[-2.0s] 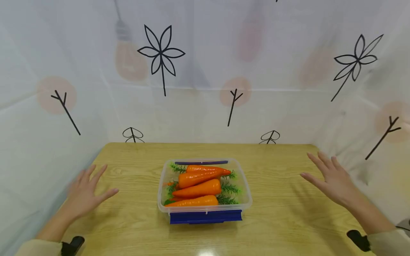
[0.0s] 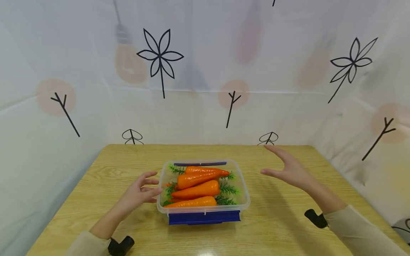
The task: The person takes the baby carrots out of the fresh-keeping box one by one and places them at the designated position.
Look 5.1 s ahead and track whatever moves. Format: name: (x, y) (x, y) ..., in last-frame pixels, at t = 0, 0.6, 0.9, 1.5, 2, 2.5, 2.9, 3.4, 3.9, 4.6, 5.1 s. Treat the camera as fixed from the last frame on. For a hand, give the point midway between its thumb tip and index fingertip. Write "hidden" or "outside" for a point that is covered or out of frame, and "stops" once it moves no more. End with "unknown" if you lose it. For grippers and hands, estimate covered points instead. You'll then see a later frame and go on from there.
orange carrot with green top: (196, 179) (196, 179) (196, 179) (196, 179) (196, 179) (196, 179) (196, 179) (196, 179) (194, 180) (197, 178) (204, 170)
right hand: (270, 159) (260, 159) (253, 160) (238, 159) (229, 159) (216, 163) (207, 164) (199, 172) (197, 180) (201, 176) (208, 167)

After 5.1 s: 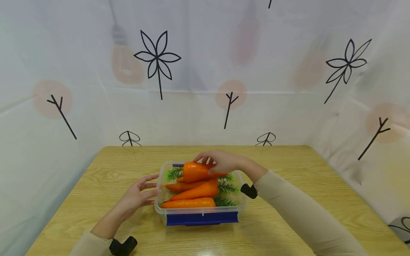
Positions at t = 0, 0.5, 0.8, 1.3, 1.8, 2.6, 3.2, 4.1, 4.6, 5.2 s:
orange carrot with green top: (202, 171) (214, 160) (225, 159) (239, 162) (248, 168) (254, 176) (252, 181) stops
right hand: (206, 168) (220, 159) (231, 157) (245, 158) (256, 161) (262, 169) (258, 174) (265, 170) (264, 162) (255, 154)

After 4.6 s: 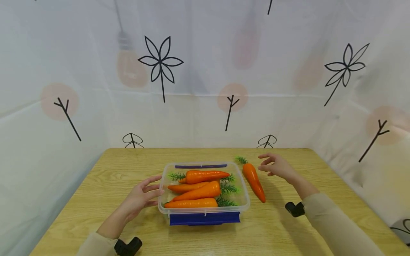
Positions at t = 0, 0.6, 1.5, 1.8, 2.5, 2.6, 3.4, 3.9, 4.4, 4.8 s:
orange carrot with green top: (204, 176) (204, 176) (204, 176) (204, 176) (204, 176) (204, 176) (201, 176) (201, 177) (202, 173) (206, 164)
right hand: (265, 163) (256, 156) (236, 153) (228, 154) (211, 159) (210, 161) (203, 175) (205, 177) (206, 171) (209, 163)

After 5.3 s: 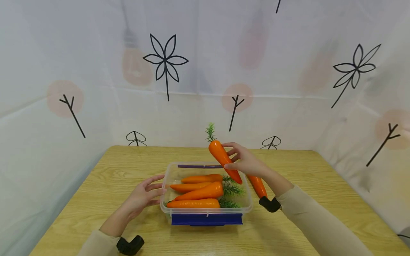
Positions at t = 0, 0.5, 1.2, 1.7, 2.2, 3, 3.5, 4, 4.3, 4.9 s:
orange carrot with green top: (224, 159) (237, 164) (260, 174) (268, 179) (268, 182) (269, 187) (276, 187) stops
right hand: (228, 156) (243, 160) (266, 168) (274, 171) (274, 175) (277, 177) (279, 165) (274, 156) (269, 153) (255, 151)

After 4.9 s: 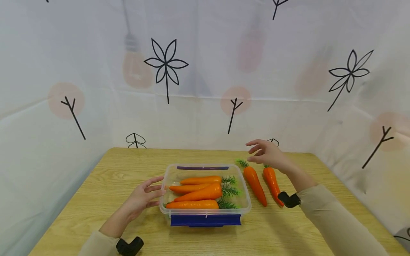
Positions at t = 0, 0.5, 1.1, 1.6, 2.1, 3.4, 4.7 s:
orange carrot with green top: (203, 193) (203, 193) (203, 193) (203, 193) (203, 194) (209, 176) (246, 165)
right hand: (253, 153) (238, 156) (221, 165) (210, 179) (207, 192) (219, 178) (258, 170)

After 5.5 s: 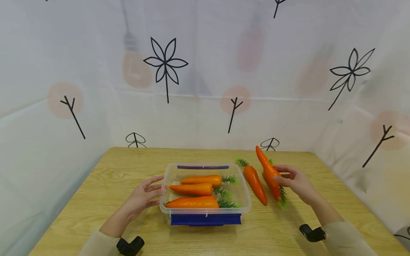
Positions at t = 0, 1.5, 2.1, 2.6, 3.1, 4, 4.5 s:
orange carrot with green top: (268, 168) (280, 186) stops
right hand: (280, 173) (289, 186) (292, 178) (285, 163) (269, 156) (241, 155) (222, 157)

